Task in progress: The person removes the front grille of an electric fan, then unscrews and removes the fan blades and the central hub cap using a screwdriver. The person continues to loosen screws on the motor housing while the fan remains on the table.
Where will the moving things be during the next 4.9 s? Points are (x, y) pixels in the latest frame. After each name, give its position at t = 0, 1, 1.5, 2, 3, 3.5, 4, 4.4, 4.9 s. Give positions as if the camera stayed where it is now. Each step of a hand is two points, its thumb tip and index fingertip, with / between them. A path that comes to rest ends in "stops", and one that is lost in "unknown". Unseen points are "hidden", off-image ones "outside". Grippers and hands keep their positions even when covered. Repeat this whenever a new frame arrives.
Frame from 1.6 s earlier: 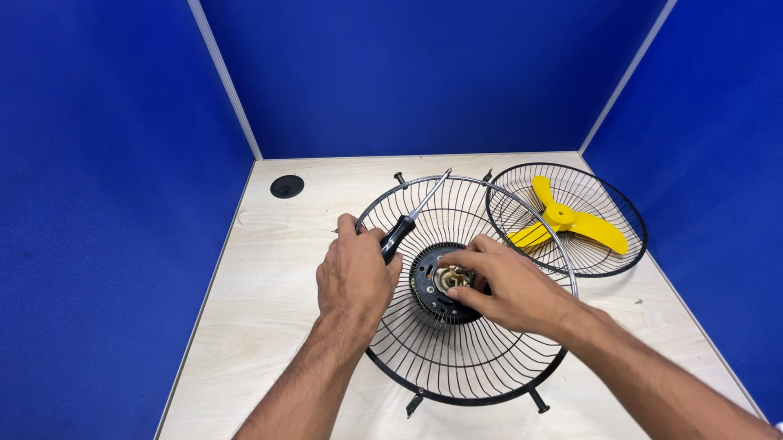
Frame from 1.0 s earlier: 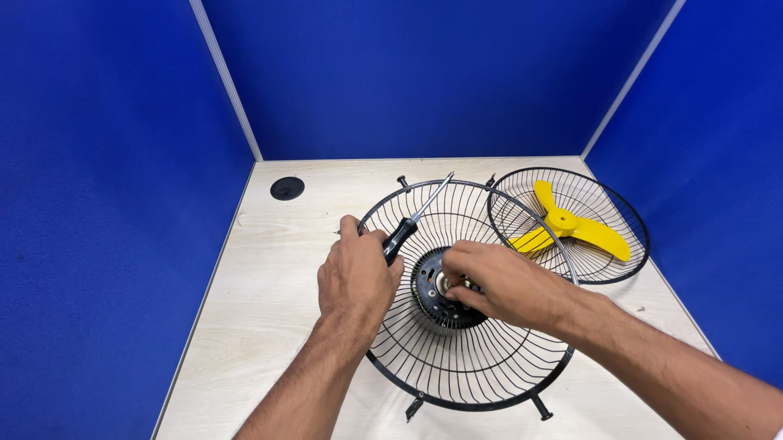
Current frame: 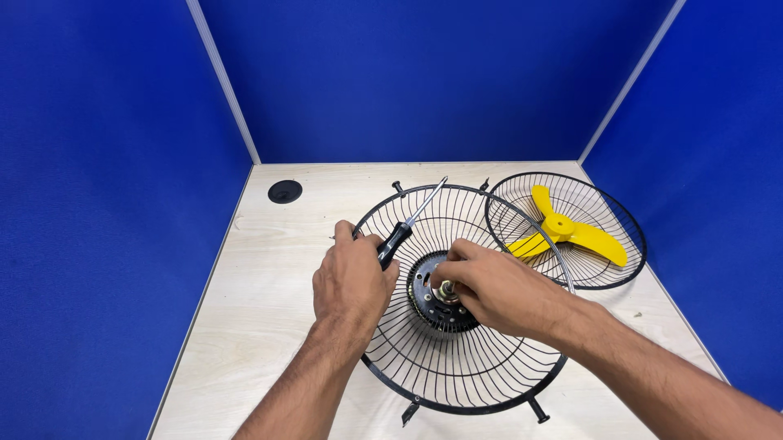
small brass hub piece: (450, 290) (458, 287) (451, 275) (457, 273) (456, 270) (456, 266) (454, 270) (455, 269) (455, 279)
right hand: (462, 296)/(440, 285) (472, 293)/(447, 293) (451, 292)/(474, 289) (460, 285)/(447, 278) (470, 277)/(448, 264) (456, 282)/(449, 256) (464, 282)/(437, 269) (438, 286)/(439, 279) (471, 277)/(445, 281)

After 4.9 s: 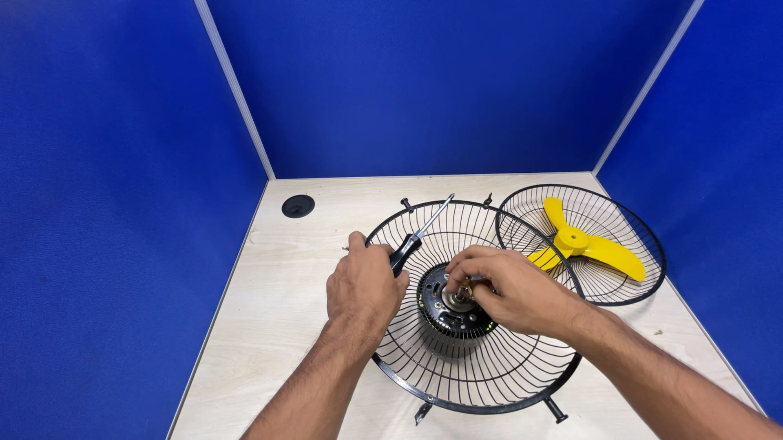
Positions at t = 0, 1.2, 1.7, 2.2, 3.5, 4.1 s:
black-handled screwdriver: (414, 241) (412, 241) (410, 240) (409, 242) (407, 244) (431, 246)
small brass hub piece: (466, 291) (465, 289) (466, 282) (531, 233) hidden hidden
left hand: (405, 282)/(389, 268) (404, 282)/(389, 276) (403, 281)/(388, 273) (401, 283)/(386, 275) (404, 282)/(385, 277) (438, 268)/(418, 268)
right hand: (482, 290)/(456, 294) (475, 294)/(466, 295) (459, 287)/(441, 275) (522, 240)/(521, 233) (562, 217)/(556, 210) (457, 249)/(433, 206)

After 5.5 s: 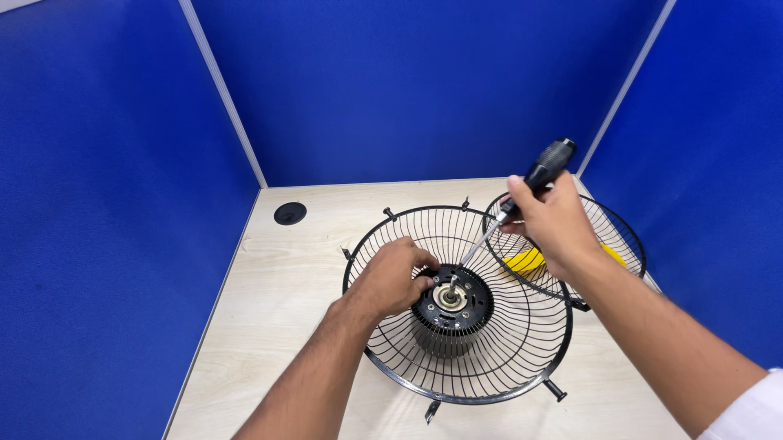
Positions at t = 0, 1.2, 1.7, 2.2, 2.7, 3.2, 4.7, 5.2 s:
black-handled screwdriver: (511, 207) (557, 255) (529, 221) (500, 222) (483, 215) (476, 214) stops
left hand: (432, 285)/(435, 271) (366, 261)/(368, 264) (366, 259)/(367, 255) (443, 279)/(456, 271) (452, 281)/(457, 275) (455, 284)/(454, 275) (443, 298)/(429, 256) (444, 294)/(441, 260)
right hand: (512, 179)/(526, 183) (567, 227)/(560, 242) (535, 195)/(551, 193) (495, 207)/(518, 192) (465, 223)/(494, 185) (461, 185)/(483, 132) (522, 136)/(495, 139) (523, 137)/(487, 143)

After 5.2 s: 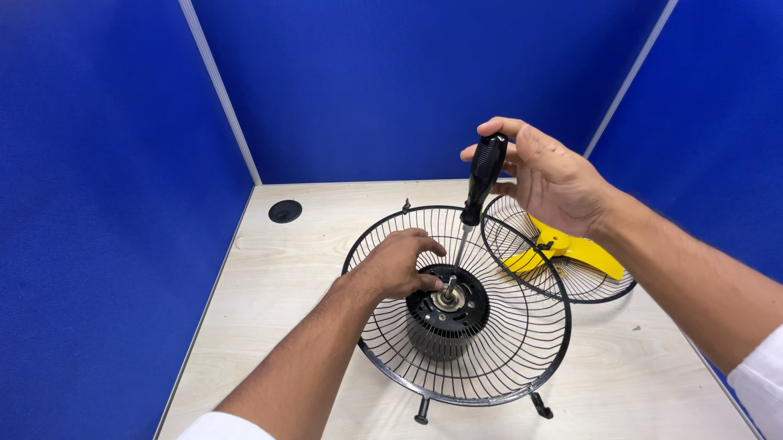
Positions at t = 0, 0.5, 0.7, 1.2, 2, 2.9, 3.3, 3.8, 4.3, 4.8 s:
black-handled screwdriver: (472, 211) (478, 217) (486, 222) (493, 230) (480, 230) (480, 228) (478, 227) (478, 231) (486, 229) (486, 234)
left hand: (442, 291)/(440, 257) (448, 290)/(454, 260) (448, 291)/(464, 272) (449, 287)/(471, 267) (432, 280)/(418, 259) (444, 327)/(425, 262) (445, 327)/(425, 261) (441, 327)/(423, 262) (454, 336)/(425, 260) (456, 338)/(428, 262)
right hand: (525, 133)/(488, 140) (523, 127)/(490, 136) (515, 142)/(498, 137) (536, 141)/(521, 147) (538, 141)/(498, 151) (518, 145)/(491, 148) (517, 147)/(490, 153) (518, 147)/(494, 159) (521, 142)/(492, 154) (519, 154)/(487, 157)

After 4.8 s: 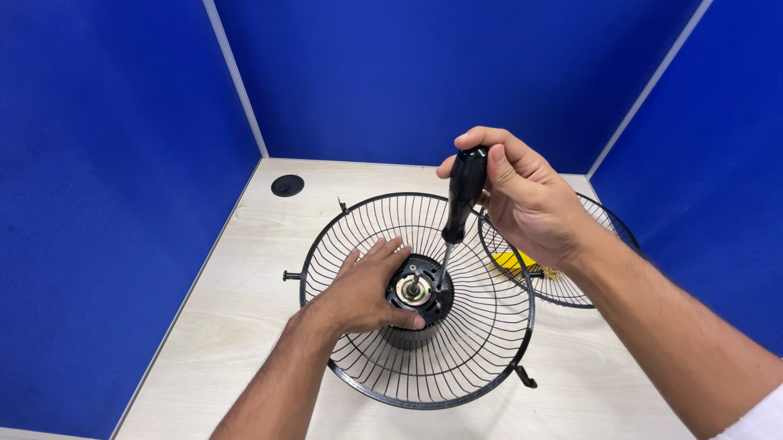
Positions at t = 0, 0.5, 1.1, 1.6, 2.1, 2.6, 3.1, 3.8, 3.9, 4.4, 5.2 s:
black-handled screwdriver: (454, 229) (435, 226) (441, 222) (441, 226) (460, 226) (449, 230) (458, 228) (453, 231) (449, 233) (460, 233) (460, 233)
left hand: (423, 331)/(407, 251) (421, 335)/(405, 249) (420, 334)/(404, 253) (420, 336)/(404, 254) (420, 334)/(406, 252) (420, 338)/(405, 254) (421, 335)/(408, 253) (420, 337)/(408, 253) (420, 337)/(408, 252) (419, 334)/(409, 256) (412, 318)/(407, 271)
right hand: (495, 147)/(463, 148) (482, 151)/(453, 155) (502, 142)/(472, 147) (498, 149)/(459, 144) (492, 187)/(505, 172) (462, 197)/(429, 163) (487, 196)/(451, 175) (452, 186)/(434, 168) (452, 187)/(416, 159) (481, 211)/(444, 186) (451, 194)/(471, 163)

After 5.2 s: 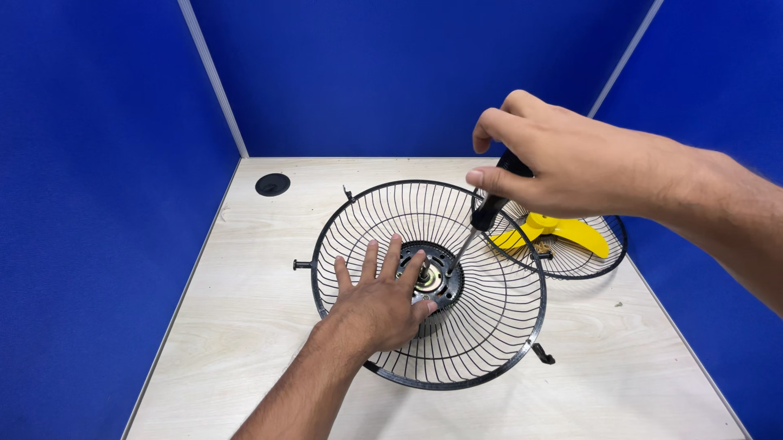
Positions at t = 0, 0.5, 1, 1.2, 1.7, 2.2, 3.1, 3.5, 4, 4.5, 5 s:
left hand: (433, 304)/(420, 259) (434, 307)/(421, 262) (435, 308)/(422, 262) (436, 307)/(423, 261) (435, 310)/(423, 263) (434, 308)/(421, 262) (454, 284)/(427, 250) (460, 283)/(452, 270) (453, 290)/(450, 282) stops
right hand: (478, 178)/(491, 147) (458, 194)/(452, 172) (493, 182)/(461, 162) (480, 170)/(470, 166) (486, 166)/(477, 165) (462, 147)/(497, 140) (480, 173)/(471, 156) (451, 165)/(481, 143) (479, 188)/(483, 156) (470, 182)/(476, 155) (473, 189)/(478, 156)

